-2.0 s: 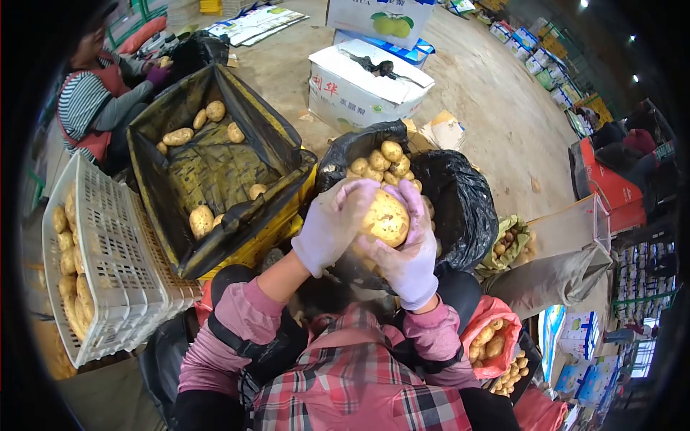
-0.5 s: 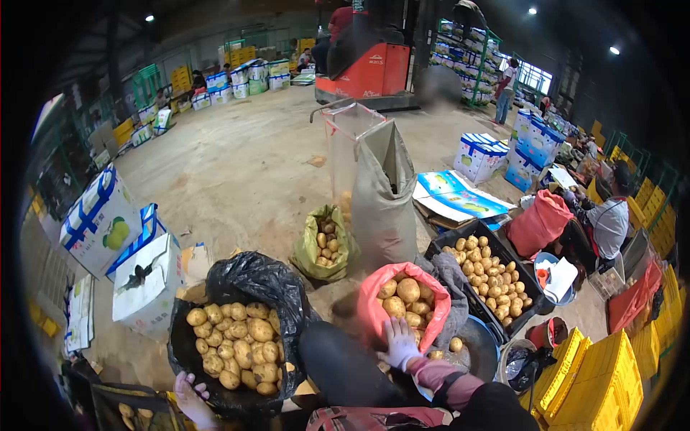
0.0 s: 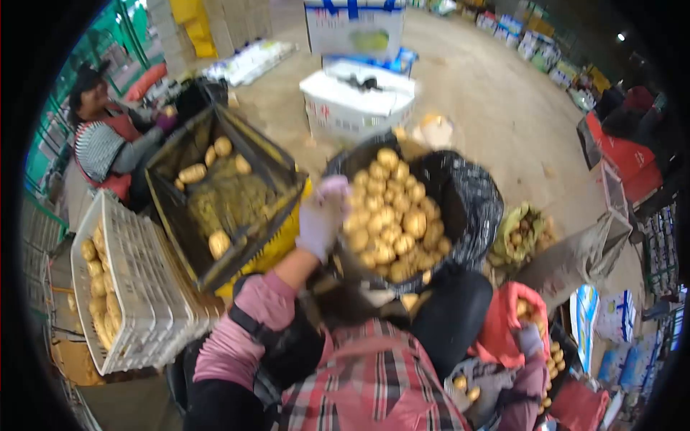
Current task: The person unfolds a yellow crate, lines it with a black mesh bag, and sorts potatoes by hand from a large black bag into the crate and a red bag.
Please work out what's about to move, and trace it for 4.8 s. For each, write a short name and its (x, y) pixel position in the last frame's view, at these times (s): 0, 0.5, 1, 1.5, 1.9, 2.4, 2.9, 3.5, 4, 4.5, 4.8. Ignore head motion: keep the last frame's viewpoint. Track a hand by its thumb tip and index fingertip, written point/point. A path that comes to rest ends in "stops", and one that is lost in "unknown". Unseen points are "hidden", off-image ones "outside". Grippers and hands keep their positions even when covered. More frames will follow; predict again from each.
large round dirt-speckled potato: hidden hidden hidden (376, 179) (375, 192) (342, 176) (363, 185) (367, 188) (372, 193) (381, 200) (383, 202)
left hand: (336, 183)/(342, 178) (307, 177)/(321, 173) (297, 182)/(307, 185) (346, 192)/(347, 177) (347, 181)/(367, 167) (316, 169)/(332, 157) (330, 172)/(361, 180) (341, 176)/(368, 185) (341, 176)/(362, 168) (356, 198)/(371, 187) (354, 185)/(365, 181)
right hand: (512, 334)/(512, 332) (503, 231)/(507, 219) (344, 205)/(352, 187) (362, 197)/(380, 155) (371, 198)/(381, 166) (346, 193)/(359, 145) (384, 185)/(379, 160) (387, 193)/(383, 166) (388, 190)/(376, 174) (413, 199)/(393, 189) (417, 196)/(388, 189)

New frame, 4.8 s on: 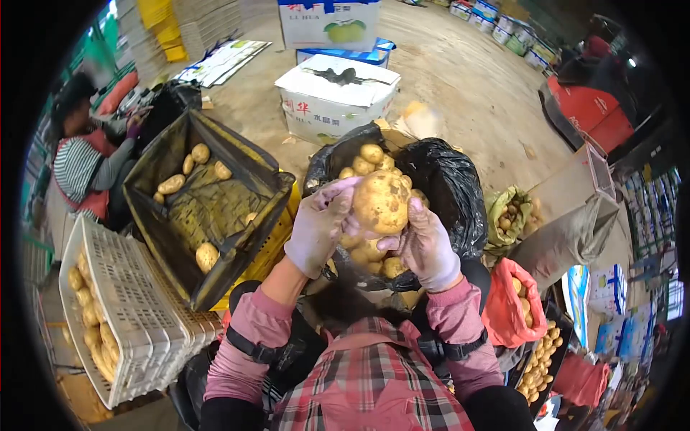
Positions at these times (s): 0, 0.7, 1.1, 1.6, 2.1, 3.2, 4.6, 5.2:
large round dirt-speckled potato: (381, 204) (351, 199) (338, 207) (333, 209) (345, 211) (544, 267) hidden hidden
red bag of potatoes: (513, 304) (513, 304) (513, 304) (513, 304) (513, 304) (513, 304) (526, 313) (523, 302)
left hand: (349, 189)/(358, 182) (309, 188)/(342, 172) (309, 190)/(332, 177) (300, 193)/(315, 187) (314, 197)/(321, 189) (361, 215)/(363, 208) (520, 307)/(516, 304) (327, 165)/(329, 161)
right hand: (417, 196)/(384, 190) (351, 234)/(374, 169) (334, 236)/(359, 171) (333, 236)/(360, 166) (361, 228)/(362, 176) (540, 265)/(553, 256) (512, 349)/(512, 344) (443, 227)/(441, 207)

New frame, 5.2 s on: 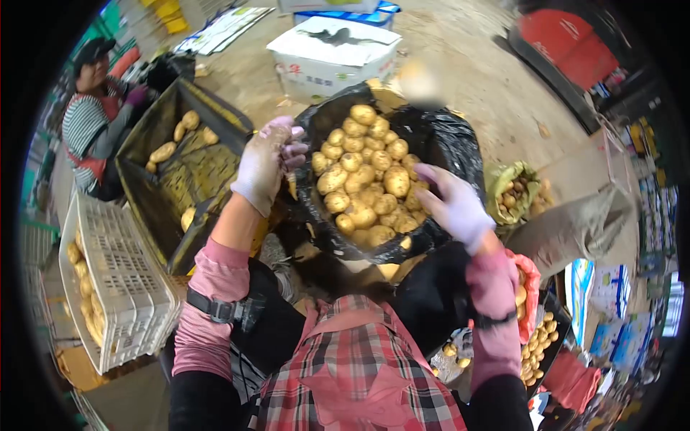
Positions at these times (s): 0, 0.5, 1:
left hand: (286, 124)/(293, 120) (244, 135)/(268, 132) (321, 133)/(327, 126)
right hand: (420, 197)/(421, 173) (319, 197)/(320, 198) (346, 177)/(350, 140)

